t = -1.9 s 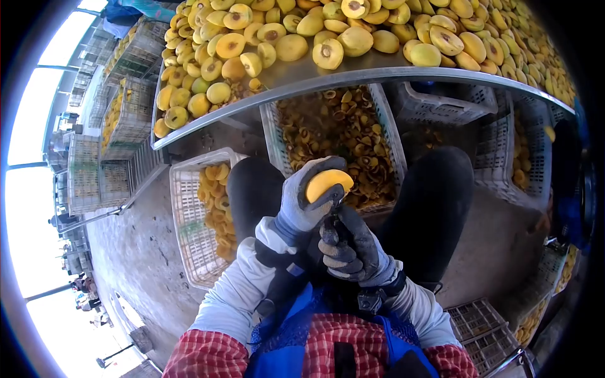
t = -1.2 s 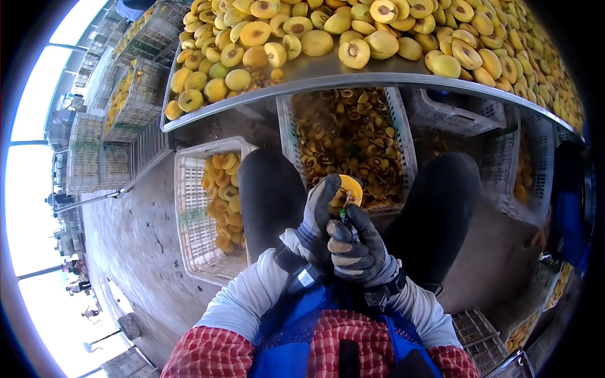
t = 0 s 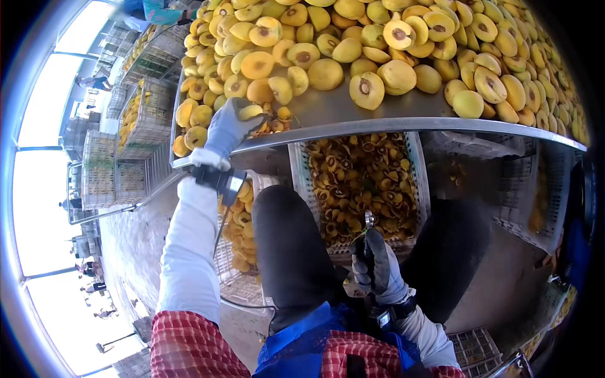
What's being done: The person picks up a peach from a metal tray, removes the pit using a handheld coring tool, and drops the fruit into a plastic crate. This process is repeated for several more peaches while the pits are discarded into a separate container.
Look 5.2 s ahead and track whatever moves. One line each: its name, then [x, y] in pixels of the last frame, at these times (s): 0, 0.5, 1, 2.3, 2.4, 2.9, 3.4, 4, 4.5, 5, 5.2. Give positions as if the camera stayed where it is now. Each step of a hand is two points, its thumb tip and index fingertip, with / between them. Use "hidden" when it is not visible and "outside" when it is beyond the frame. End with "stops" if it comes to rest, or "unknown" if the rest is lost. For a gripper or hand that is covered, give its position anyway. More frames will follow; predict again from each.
coring tool with green collar: [369, 234] [353, 252] [359, 269] [361, 248] [371, 240] [405, 213] [362, 255] [365, 266] [365, 269] [359, 273] [346, 276]
yellow peach half: [250, 113] [342, 230] [348, 264] hidden hidden hidden hidden hidden hidden hidden hidden
yellow peach half: [280, 90] [280, 90] [280, 90] [280, 90] [283, 89] [371, 207] [348, 238] [352, 248] [354, 248] [357, 249] [351, 254]
left hand: [263, 120]/[245, 104] [326, 217]/[340, 205] [344, 254]/[342, 232] [285, 112]/[264, 88] [290, 102]/[277, 69] [369, 208]/[364, 190] [348, 240]/[350, 220] [350, 241]/[354, 232] [357, 248]/[359, 234] [364, 249]/[364, 237] [356, 253]/[361, 241]
right hand: [376, 232]/[356, 252] [349, 261]/[352, 247] [353, 282]/[355, 263] [372, 243]/[352, 269] [378, 238]/[358, 262] [385, 226]/[386, 215] [356, 265]/[362, 258] [354, 273]/[351, 266] [356, 277]/[351, 271] [355, 278]/[343, 279] [351, 282]/[339, 287]

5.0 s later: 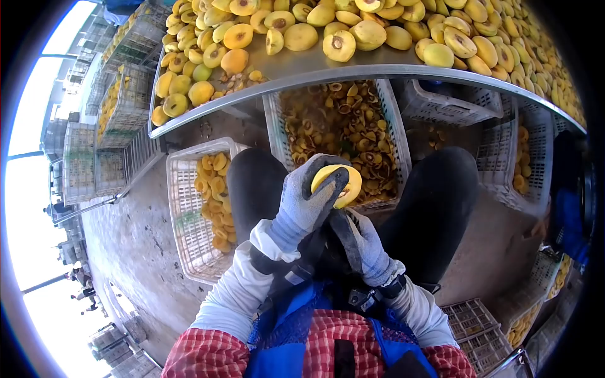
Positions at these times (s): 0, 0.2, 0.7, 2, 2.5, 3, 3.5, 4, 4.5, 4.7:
coring tool with green collar: [342, 210] [329, 212] [328, 224] [347, 172] [375, 148] [346, 194] [350, 197] [347, 205] [345, 213] [355, 221]
yellow peach half: [337, 185] [331, 190] [323, 199] hidden hidden hidden hidden hidden hidden hidden
yellow peach half: [274, 42] [274, 42] [274, 42] [279, 35] [343, 153] [332, 174] [343, 177] [348, 181] [350, 191] [322, 185]
left hand: [345, 176]/[344, 168] [337, 179]/[341, 171] [326, 193]/[332, 179] [286, 46]/[277, 27] [339, 154]/[337, 127] [328, 170]/[329, 163] [338, 168]/[342, 158] [354, 174]/[350, 167] [331, 173]/[351, 180] [302, 170]/[327, 176]
right hand: [339, 213]/[325, 220] [335, 217]/[322, 227] [338, 216]/[322, 239] [356, 170]/[337, 194] [359, 155]/[348, 156] [342, 207]/[343, 187] [343, 209]/[338, 200] [351, 210]/[337, 222] [354, 204]/[344, 235] [365, 205]/[350, 240]

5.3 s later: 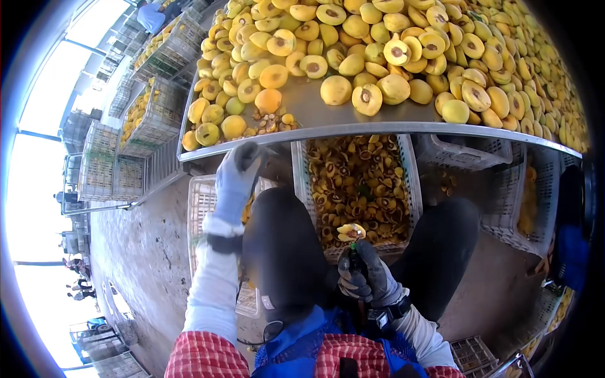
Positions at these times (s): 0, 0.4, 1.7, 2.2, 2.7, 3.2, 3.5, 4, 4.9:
coring tool with green collar: [354, 248] [367, 217] [358, 241] [351, 249] [356, 254] [363, 245] [355, 250] [379, 208] [345, 236]
orange peach half: [268, 100] [275, 108] [345, 227] [342, 231] [355, 230] [283, 222] hidden hidden hidden
orange peach half: [273, 77] [273, 77] [273, 77] [273, 77] [273, 77] [273, 77] [273, 77] [318, 102] [348, 219]
left hand: [263, 157]/[246, 143] [286, 118]/[267, 103] [349, 228]/[341, 209] [341, 227]/[344, 215] [353, 223]/[357, 215] [269, 215]/[270, 204] [270, 158]/[256, 144] [332, 102]/[315, 88] [337, 200]/[345, 197]
right hand: [366, 241]/[347, 265] [379, 215]/[358, 239] [351, 252]/[355, 240] [355, 256]/[340, 267] [367, 245]/[352, 272] [375, 237]/[361, 263] [367, 240]/[350, 269] [390, 208]/[371, 232] [352, 240]/[339, 254]

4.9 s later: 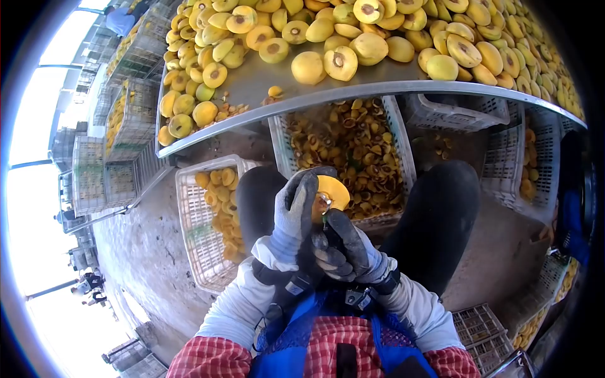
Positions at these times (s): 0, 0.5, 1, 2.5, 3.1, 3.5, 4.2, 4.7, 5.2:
coring tool with green collar: [325, 217] [333, 199] [373, 156] [351, 209] [348, 232] [334, 241] [333, 216] [357, 201] [367, 178]
yellow peach half: [308, 68] [308, 68] [312, 76] [341, 193] [347, 205] [330, 207] [269, 219] [208, 200] hidden
left hand: [311, 178]/[322, 172] [257, 125]/[241, 111] [324, 90]/[317, 57] [344, 179]/[347, 167] [340, 188]/[352, 188] [331, 196]/[331, 186] [252, 215]/[255, 196] [207, 198]/[191, 187] outside
right hand: [334, 221]/[319, 238] [347, 196]/[328, 225] [373, 160]/[355, 176] [358, 214]/[336, 242] [359, 220]/[345, 250] [346, 226]/[332, 260] [327, 228]/[322, 220] [341, 215]/[353, 194] [357, 185]/[354, 182]

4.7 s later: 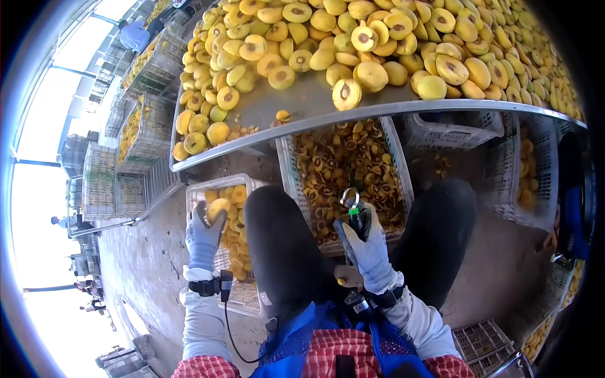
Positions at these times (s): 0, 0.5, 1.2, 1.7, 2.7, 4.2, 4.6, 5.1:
coring tool with green collar: [354, 212] [363, 192] [362, 197] [355, 193] [357, 221] [354, 229] [346, 230] [348, 244]
yellow peach half: hidden hidden [274, 117] [284, 105] [336, 208] [340, 216] [341, 219] [346, 217]
left hand: [218, 208]/[204, 198] [284, 19]/[260, 3] [286, 93]/[282, 76] [292, 118]/[285, 91] [338, 212]/[330, 193] [342, 218]/[326, 202] [331, 208]/[340, 195] [355, 220]/[352, 202]
right hand: [338, 224]/[350, 206] [354, 198]/[351, 196] [355, 200]/[350, 205] [350, 195]/[345, 202] [350, 229]/[362, 219] [352, 240]/[346, 231] [347, 238]/[336, 250] [358, 235]/[345, 261]

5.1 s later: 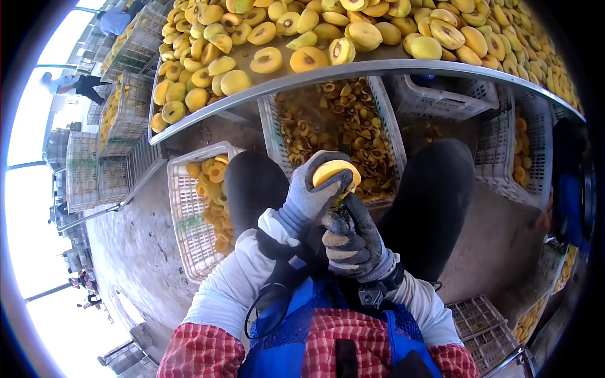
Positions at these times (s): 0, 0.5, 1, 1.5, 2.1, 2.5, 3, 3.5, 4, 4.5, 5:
coring tool with green collar: [341, 206] [331, 212] [324, 220] [333, 190] [363, 147] [337, 179] [349, 192] [345, 162] [352, 144] [343, 183] [336, 219]
yellow peach half: [337, 177] [331, 188] [331, 192] hidden hidden hidden hidden hidden hidden hidden hidden
orange peach half: [309, 60] [309, 60] [309, 60] [309, 60] [321, 107] [324, 159] [307, 186] hidden hidden hidden hidden
yellow peach half: [235, 82] [235, 82] [235, 82] [235, 82] [235, 82] [235, 82] [235, 82] [236, 79] [311, 140] [317, 167] [335, 190]
left hand: [348, 178]/[344, 160] [327, 173]/[337, 172] [306, 174]/[328, 175] [234, 138]/[221, 131] [326, 99]/[306, 79] [318, 145]/[322, 135] [276, 168]/[290, 164] [249, 81]/[223, 68] [317, 155]/[317, 99] [305, 156]/[313, 146] [318, 179]/[331, 172]
right hand: [352, 196]/[338, 224] [340, 201]/[331, 230] [337, 209]/[324, 247] [342, 188]/[322, 213] [356, 156]/[348, 158] [329, 187]/[329, 183] [358, 180]/[346, 213] [344, 162]/[329, 183] [341, 171]/[343, 147] [338, 195]/[342, 185] [344, 216]/[329, 236]

